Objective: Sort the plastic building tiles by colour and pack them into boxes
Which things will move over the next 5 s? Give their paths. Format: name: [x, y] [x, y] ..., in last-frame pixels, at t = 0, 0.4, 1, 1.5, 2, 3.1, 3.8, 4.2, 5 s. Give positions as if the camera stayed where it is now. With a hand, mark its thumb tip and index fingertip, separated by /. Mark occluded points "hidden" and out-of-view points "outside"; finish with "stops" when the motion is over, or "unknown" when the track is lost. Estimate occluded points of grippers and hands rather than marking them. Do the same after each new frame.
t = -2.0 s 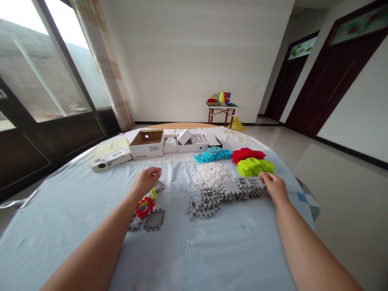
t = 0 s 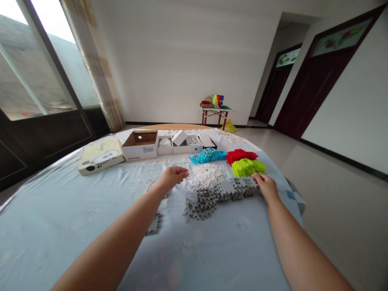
red square frame tile: [140, 213] [140, 213] [145, 206] [197, 170] [237, 147] hidden hidden hidden hidden
lime green frame tile: [148, 197] [148, 197] [148, 197] [148, 197] [148, 197] [148, 197] [159, 193] [158, 184] [153, 179]
left hand: [191, 173]/[189, 173] [173, 178]/[171, 178] [145, 217]/[149, 202] [201, 176]/[200, 164] [239, 152]/[233, 143] [150, 172]/[149, 173] [165, 182]/[161, 182] [160, 182]/[160, 183] [151, 179]/[155, 174]

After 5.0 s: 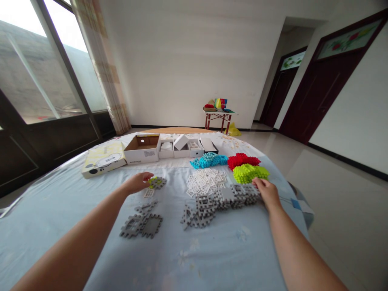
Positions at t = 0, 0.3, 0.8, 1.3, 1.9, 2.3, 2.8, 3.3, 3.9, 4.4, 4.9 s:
lime green frame tile: [153, 183] [154, 181] [152, 175] [190, 162] [247, 166] hidden hidden hidden hidden hidden hidden
left hand: [150, 184]/[155, 178] [154, 187]/[156, 176] [148, 182]/[155, 167] [191, 167]/[186, 156] [249, 161]/[242, 152] [180, 160]/[178, 158] [162, 182]/[158, 178] [170, 188]/[169, 177] [189, 190]/[189, 180] [155, 182]/[154, 178] [157, 181]/[157, 182]
right hand: [255, 179]/[252, 182] [255, 179]/[252, 182] [255, 178]/[252, 181] [260, 175]/[255, 178] [262, 173]/[256, 177] [259, 176]/[255, 179] [258, 179]/[256, 181] stops

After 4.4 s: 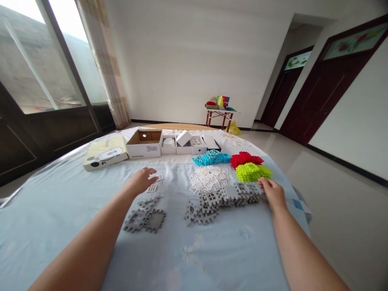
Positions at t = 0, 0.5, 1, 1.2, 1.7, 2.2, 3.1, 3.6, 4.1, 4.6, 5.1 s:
small white lattice tile: [159, 178] [157, 178] [176, 172] hidden hidden hidden hidden hidden hidden hidden hidden
small white window tile: [152, 188] [152, 188] [152, 188] [152, 188] [152, 188] [152, 188] [152, 188] [152, 188] [151, 188] [179, 176] hidden
left hand: [158, 177]/[157, 173] [160, 177]/[159, 178] [180, 176]/[178, 181] [184, 175]/[185, 166] [154, 173]/[152, 173] [155, 180]/[151, 179] [174, 167]/[173, 167] [156, 185]/[156, 180] [153, 191]/[153, 188] [185, 175]/[180, 181] [169, 187]/[169, 179]

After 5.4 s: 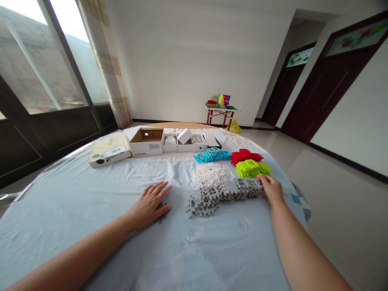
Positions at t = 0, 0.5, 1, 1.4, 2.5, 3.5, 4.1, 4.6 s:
solid grey square tile: [161, 213] [174, 188] [174, 187] [174, 187] [174, 187] [178, 189] [212, 188] [213, 191]
grey triangular tile: [153, 198] [153, 198] [153, 198] [165, 177] hidden hidden hidden hidden
left hand: [168, 207]/[173, 187] [181, 183]/[180, 171] [164, 170]/[167, 169] [167, 179]/[166, 176] [175, 174]/[171, 173] [178, 196]/[178, 184] [215, 197]/[210, 181] [172, 182]/[168, 174]

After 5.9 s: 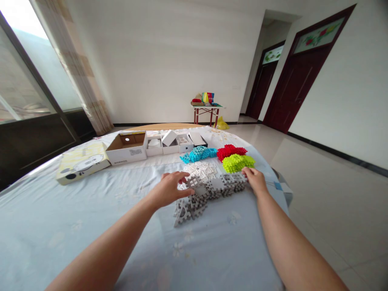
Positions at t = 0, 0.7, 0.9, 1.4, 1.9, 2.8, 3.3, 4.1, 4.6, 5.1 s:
left hand: [195, 191]/[191, 176] [166, 180]/[165, 178] [156, 183]/[157, 182] [159, 186]/[160, 185] [160, 188]/[162, 186] [161, 192]/[162, 189] [160, 193]/[161, 190] [156, 199]/[158, 191] [152, 195]/[155, 190] [141, 199]/[140, 193]
right hand: [245, 168]/[242, 172] [244, 168]/[241, 172] [245, 168]/[242, 172] [250, 170]/[246, 175] [253, 172]/[249, 178] [253, 162]/[248, 164] [249, 162]/[245, 165] [252, 177]/[252, 181] [252, 174]/[250, 177] unknown

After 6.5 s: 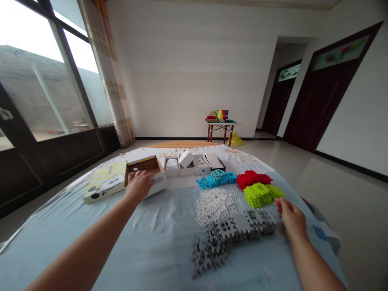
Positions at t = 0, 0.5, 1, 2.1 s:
large open white cardboard box: [146, 175] [156, 220] [156, 219] [162, 229]
left hand: [151, 183]/[154, 179] [163, 215]/[161, 206] [132, 212]/[122, 197] unknown

